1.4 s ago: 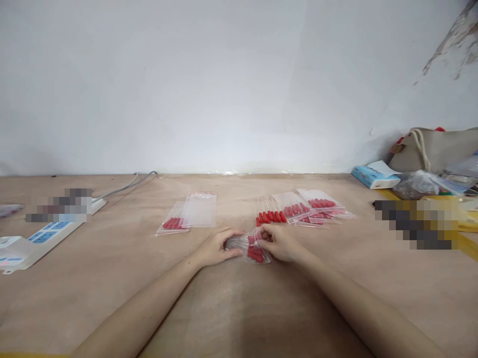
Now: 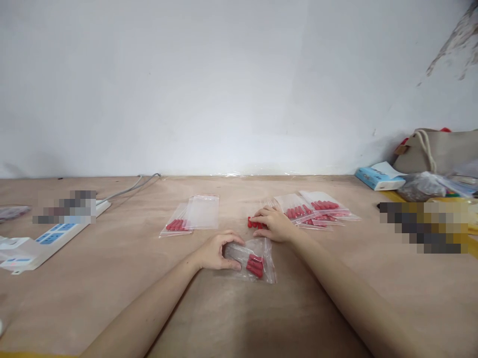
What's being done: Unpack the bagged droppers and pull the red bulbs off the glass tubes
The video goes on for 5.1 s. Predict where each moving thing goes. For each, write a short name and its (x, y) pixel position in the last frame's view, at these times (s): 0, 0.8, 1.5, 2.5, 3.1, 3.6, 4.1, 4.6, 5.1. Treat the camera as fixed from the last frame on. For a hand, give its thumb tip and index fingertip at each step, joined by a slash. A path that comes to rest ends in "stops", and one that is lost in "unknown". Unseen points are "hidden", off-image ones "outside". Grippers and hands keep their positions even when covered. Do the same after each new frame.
bunch of red-bulb droppers: (250, 264) (251, 263) (252, 255) (279, 233) (272, 197) (257, 213) (262, 215) stops
left hand: (242, 272)/(247, 247) (241, 254)/(242, 240) (243, 256)/(240, 248) (241, 259)/(240, 243) (250, 229)/(244, 214) (251, 224)/(247, 204) (257, 213)/(252, 202) (259, 218)/(258, 212) (249, 229)/(249, 207)
right hand: (254, 234)/(250, 223) (275, 242)/(276, 243) (263, 269)/(260, 256) (290, 229)/(287, 225) (278, 196)/(275, 191) (258, 211)/(252, 209) (261, 223)/(260, 209) (267, 219)/(263, 219) (274, 214)/(271, 212)

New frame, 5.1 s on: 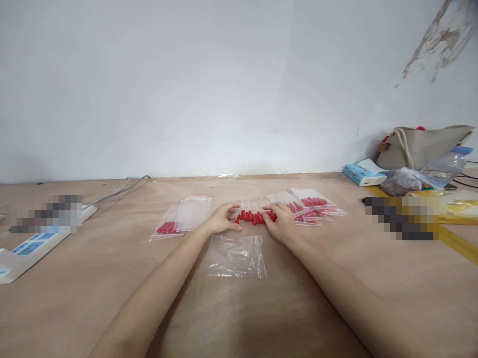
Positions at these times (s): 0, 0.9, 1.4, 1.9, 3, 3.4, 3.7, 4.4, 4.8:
clear zip bag: (237, 258) (196, 220) (188, 217) stops
clear zip bag: (168, 225) (168, 225) (164, 228) (159, 222) (259, 276) (253, 268) (252, 272) stops
left hand: (242, 228)/(241, 207) (192, 210)/(190, 212) (172, 213)/(165, 216) (161, 208)/(153, 215) (255, 267)/(267, 251) (256, 254)/(263, 238) (260, 248)/(273, 248) (261, 250)/(266, 255) (262, 251)/(267, 256)
right hand: (265, 213)/(262, 211) (263, 248)/(258, 244) (264, 248)/(259, 244) (264, 248)/(260, 244) (264, 258)/(256, 245) (267, 255)/(262, 239) (263, 257)/(264, 239) (267, 257)/(263, 240) (264, 259)/(264, 241)

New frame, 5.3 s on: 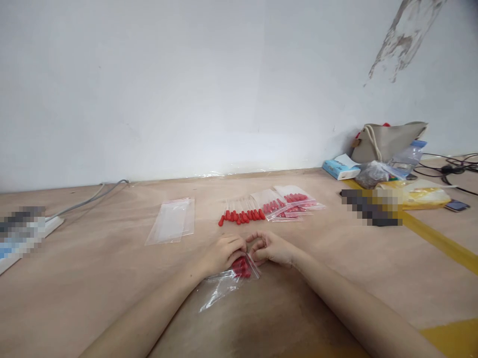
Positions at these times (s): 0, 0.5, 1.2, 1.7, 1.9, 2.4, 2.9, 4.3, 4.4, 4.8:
clear zip bag: (228, 278) (228, 280) (229, 280) (231, 281) (229, 276) (235, 262) (232, 258) stops
bunch of red-bulb droppers: hidden hidden hidden hidden hidden (237, 250) (237, 248) (246, 253) (246, 253) (250, 251)
left hand: (245, 251)/(245, 256) (247, 252)/(253, 257) (244, 250)/(245, 256) (245, 251)/(246, 256) (239, 246)/(247, 250) (232, 268)/(238, 245) (233, 261)/(236, 244) (229, 265)/(231, 247) stops
right hand: (252, 260)/(247, 243) (253, 263)/(246, 241) (249, 257)/(247, 240) (249, 253)/(251, 239) (249, 252)/(249, 248) (250, 262)/(243, 253) (241, 258)/(244, 249) (258, 264)/(250, 249) (258, 260)/(253, 250) (259, 264)/(249, 253)

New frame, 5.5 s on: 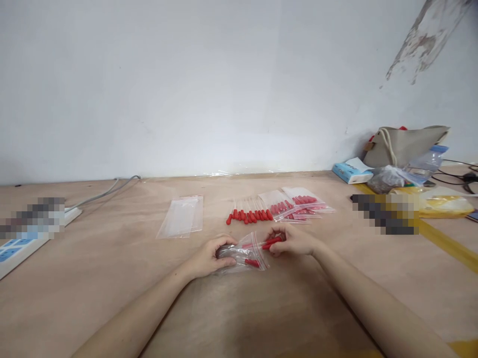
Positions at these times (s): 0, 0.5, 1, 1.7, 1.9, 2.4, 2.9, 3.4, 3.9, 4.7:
clear zip bag: (243, 256) (242, 254) (243, 256) (243, 254) (241, 255) (241, 257) (238, 265) (240, 264) (196, 258) (182, 216)
bunch of red-bulb droppers: (265, 243) (282, 192) (258, 208) (258, 210) (258, 210) (258, 210) (258, 210) (258, 210) hidden hidden
bunch of red-bulb droppers: (247, 262) (247, 261) (247, 261) (247, 260) (246, 259) (248, 255) (250, 256) (259, 246) (281, 206) (264, 208)
left hand: (236, 261)/(239, 246) (236, 262)/(239, 246) (237, 262)/(239, 246) (236, 260)/(239, 245) (235, 258)/(239, 247) (237, 266)/(240, 245) (236, 285)/(243, 246) (235, 283)/(234, 253) (193, 249)/(198, 244) (189, 224)/(187, 212)
right hand: (270, 251)/(266, 243) (288, 192)/(288, 190) (252, 212)/(254, 210) (260, 251)/(254, 246) (254, 263)/(246, 249) (256, 265)/(251, 256) (261, 266)/(254, 258) (266, 250)/(266, 245) (293, 204)/(290, 201) (265, 205)/(261, 204)

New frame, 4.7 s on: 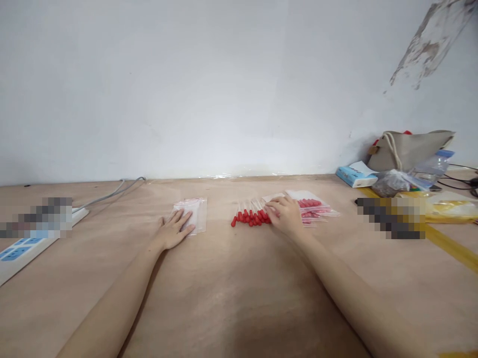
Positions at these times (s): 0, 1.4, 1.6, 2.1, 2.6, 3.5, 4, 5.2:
clear zip bag: hidden (236, 278) (231, 279) (226, 295) (226, 296) (228, 298) (234, 287) (230, 281)
bunch of red-bulb droppers: hidden hidden hidden hidden hidden hidden (241, 276) (249, 265)
left hand: (193, 226)/(191, 213) (245, 247)/(247, 230) (242, 249)/(241, 233) (244, 259)/(250, 255) (237, 258)/(248, 258) (246, 263)/(250, 263) (240, 256)/(242, 261) (238, 276)/(239, 255)
right hand: (269, 207)/(266, 206) (246, 241)/(248, 244) (250, 254)/(244, 248) (249, 266)/(247, 245) (250, 270)/(254, 249) (248, 260)/(251, 264) (247, 259)/(249, 254) (252, 271)/(248, 261)

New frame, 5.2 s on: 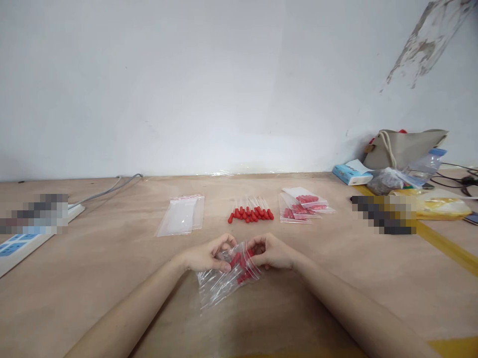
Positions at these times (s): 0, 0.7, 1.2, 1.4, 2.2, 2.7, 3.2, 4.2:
bunch of red-bulb droppers: (245, 260) (272, 232) (291, 199) (282, 206) (273, 210) stops
bunch of red-bulb droppers: hidden (228, 261) (227, 262) (227, 261) (226, 263) (228, 262) (232, 260) (273, 224)
left hand: (234, 271)/(236, 250) (227, 267)/(231, 247) stops
right hand: (248, 266)/(245, 256) (277, 224)/(278, 218) (291, 200)/(293, 198) (282, 208)/(284, 207) (271, 210)/(271, 208) (244, 259)/(240, 257) (239, 261)/(235, 261) (284, 221)/(279, 217)

